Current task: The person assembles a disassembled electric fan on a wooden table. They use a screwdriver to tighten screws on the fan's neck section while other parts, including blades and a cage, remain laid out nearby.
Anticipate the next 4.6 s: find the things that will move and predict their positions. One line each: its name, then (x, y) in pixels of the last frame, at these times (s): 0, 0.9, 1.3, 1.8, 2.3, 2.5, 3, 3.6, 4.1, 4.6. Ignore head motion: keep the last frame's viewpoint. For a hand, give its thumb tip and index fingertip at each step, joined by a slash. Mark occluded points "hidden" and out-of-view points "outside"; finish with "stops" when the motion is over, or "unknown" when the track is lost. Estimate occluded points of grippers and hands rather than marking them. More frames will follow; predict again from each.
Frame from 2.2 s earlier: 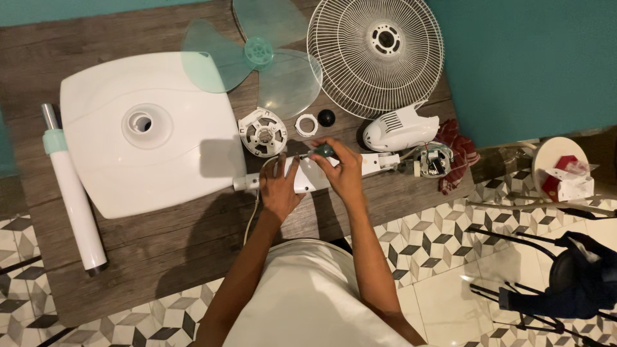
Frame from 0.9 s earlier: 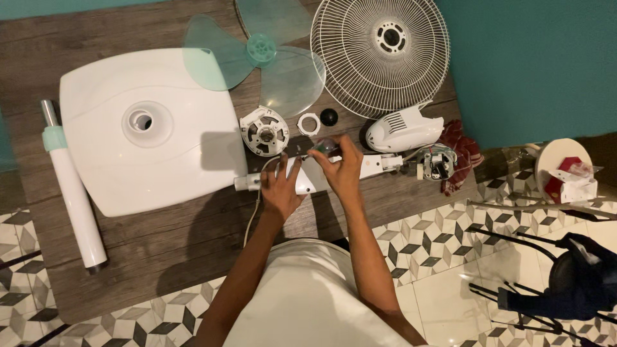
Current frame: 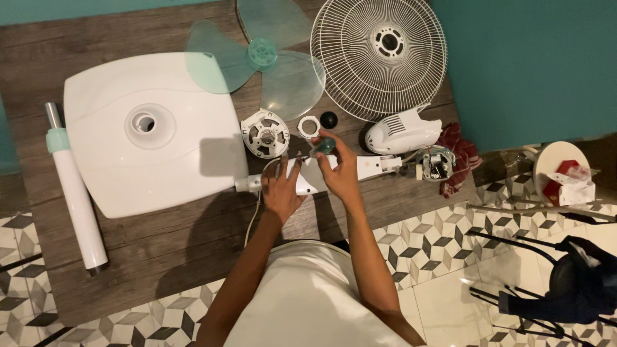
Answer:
green-handled screwdriver: (320, 149) (324, 148) (322, 151) (351, 146) (385, 163) (387, 167) (389, 167) (386, 167) (388, 161) (374, 158)
right hand: (317, 153)/(320, 131) (313, 144)/(334, 145) (308, 148)/(332, 151) (344, 133)/(363, 142) (396, 154)/(412, 155) (396, 159)/(411, 159) (394, 160)/(408, 161) (381, 163)/(397, 161) (386, 155)/(402, 154) (386, 153)/(401, 150)

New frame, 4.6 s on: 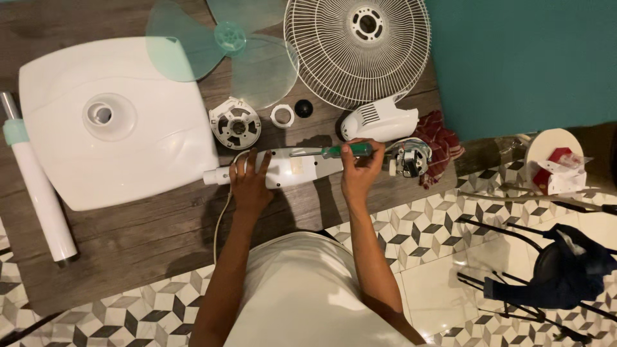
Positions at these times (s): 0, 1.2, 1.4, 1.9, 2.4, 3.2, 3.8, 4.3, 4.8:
green-handled screwdriver: (333, 151) (298, 128) (299, 135) (280, 143) (286, 133) (282, 154) (287, 157) (308, 149) (295, 138)
left hand: (268, 188)/(270, 153) (268, 195)/(271, 160) (271, 189)/(270, 160) (272, 199)/(270, 163) stops
right hand: (344, 146)/(360, 144) (293, 135)/(294, 124) (293, 143)/(293, 127) (277, 153)/(276, 141) (283, 138)/(276, 128) (273, 157)/(276, 151) (281, 161)/(279, 153) (305, 131)/(308, 132) (291, 118)/(296, 127)

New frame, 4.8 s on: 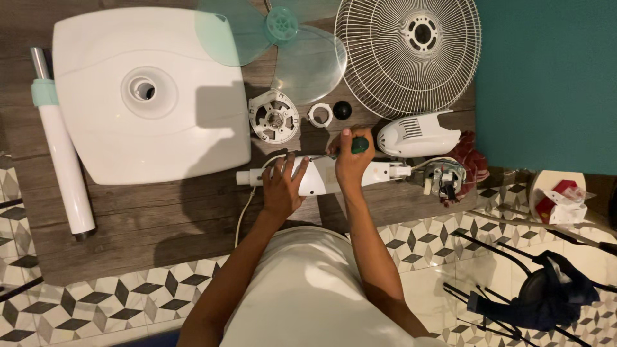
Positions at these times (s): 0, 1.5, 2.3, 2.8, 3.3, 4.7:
green-handled screwdriver: (345, 149) (331, 143) (341, 152) (339, 144) (331, 149) (341, 143)
left hand: (302, 196)/(306, 158) (304, 191)/(305, 155) (306, 190)/(306, 157) (304, 190)/(307, 157) (307, 188)/(308, 152) (303, 183)/(310, 151)
right hand: (346, 129)/(347, 139) (312, 144)/(334, 130) (327, 142)/(332, 135) (327, 137)/(327, 123) (327, 153)/(327, 142) (330, 141)/(337, 141)

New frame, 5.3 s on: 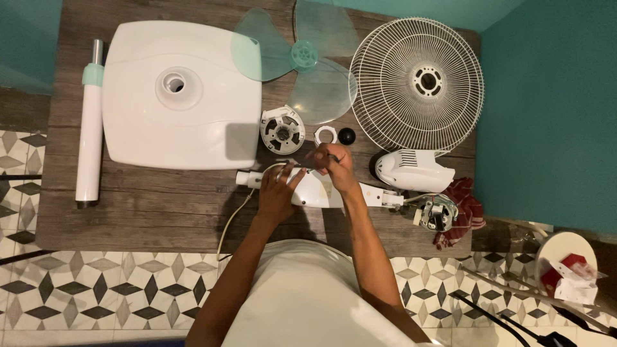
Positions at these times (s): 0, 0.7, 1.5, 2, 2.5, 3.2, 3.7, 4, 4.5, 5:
green-handled screwdriver: (328, 159) (323, 158) (322, 161) (322, 160) (322, 167) (326, 166) (314, 163) (318, 164) (324, 159) (329, 164)
right hand: (320, 157)/(318, 162) (320, 146)/(317, 151) (322, 156)/(322, 165) (318, 154)/(318, 154) (325, 152)/(318, 162) (323, 159)/(325, 170) (314, 158)/(309, 158) (319, 155)/(312, 163) (328, 146)/(322, 159) (329, 156)/(332, 166)

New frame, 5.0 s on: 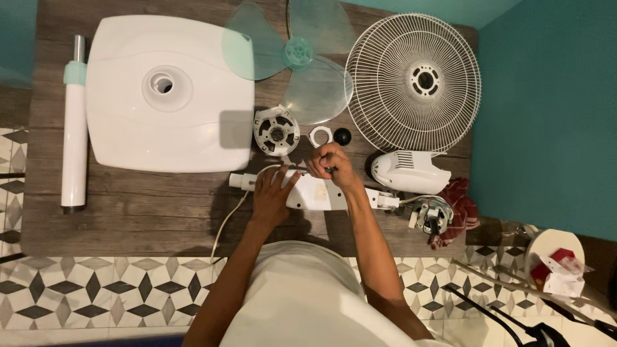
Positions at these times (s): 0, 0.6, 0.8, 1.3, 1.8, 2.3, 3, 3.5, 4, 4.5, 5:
green-handled screwdriver: (325, 170) (317, 171) (317, 173) (316, 172) (313, 169) (312, 165) (319, 159) (319, 167) stops
right hand: (325, 161)/(328, 171) (321, 160)/(319, 170) (324, 161)/(317, 170) (314, 161)/(312, 172) (311, 163)/(317, 174) (320, 152)/(313, 160) (320, 144)/(317, 161) (312, 153)/(313, 169) (300, 174)/(312, 170) (300, 172)/(312, 158) (304, 171)/(319, 158)

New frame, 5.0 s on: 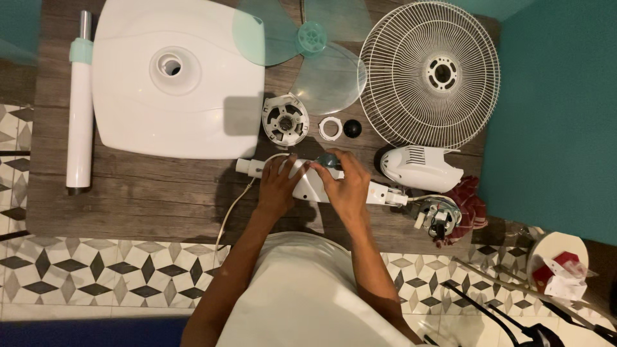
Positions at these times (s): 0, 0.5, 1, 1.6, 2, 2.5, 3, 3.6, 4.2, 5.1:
green-handled screwdriver: (325, 161) (333, 158) (344, 189) (336, 194) (322, 197) (317, 193) (313, 184) (318, 188) (317, 189) (309, 195)
right hand: (312, 165)/(328, 153) (329, 152)/(348, 149) (355, 182)/(363, 179) (338, 184)/(349, 183) (311, 190)/(326, 184) (303, 184)/(320, 184) (304, 188)/(323, 175) (303, 182)/(305, 178) (306, 191)/(329, 178) (295, 194)/(311, 186)

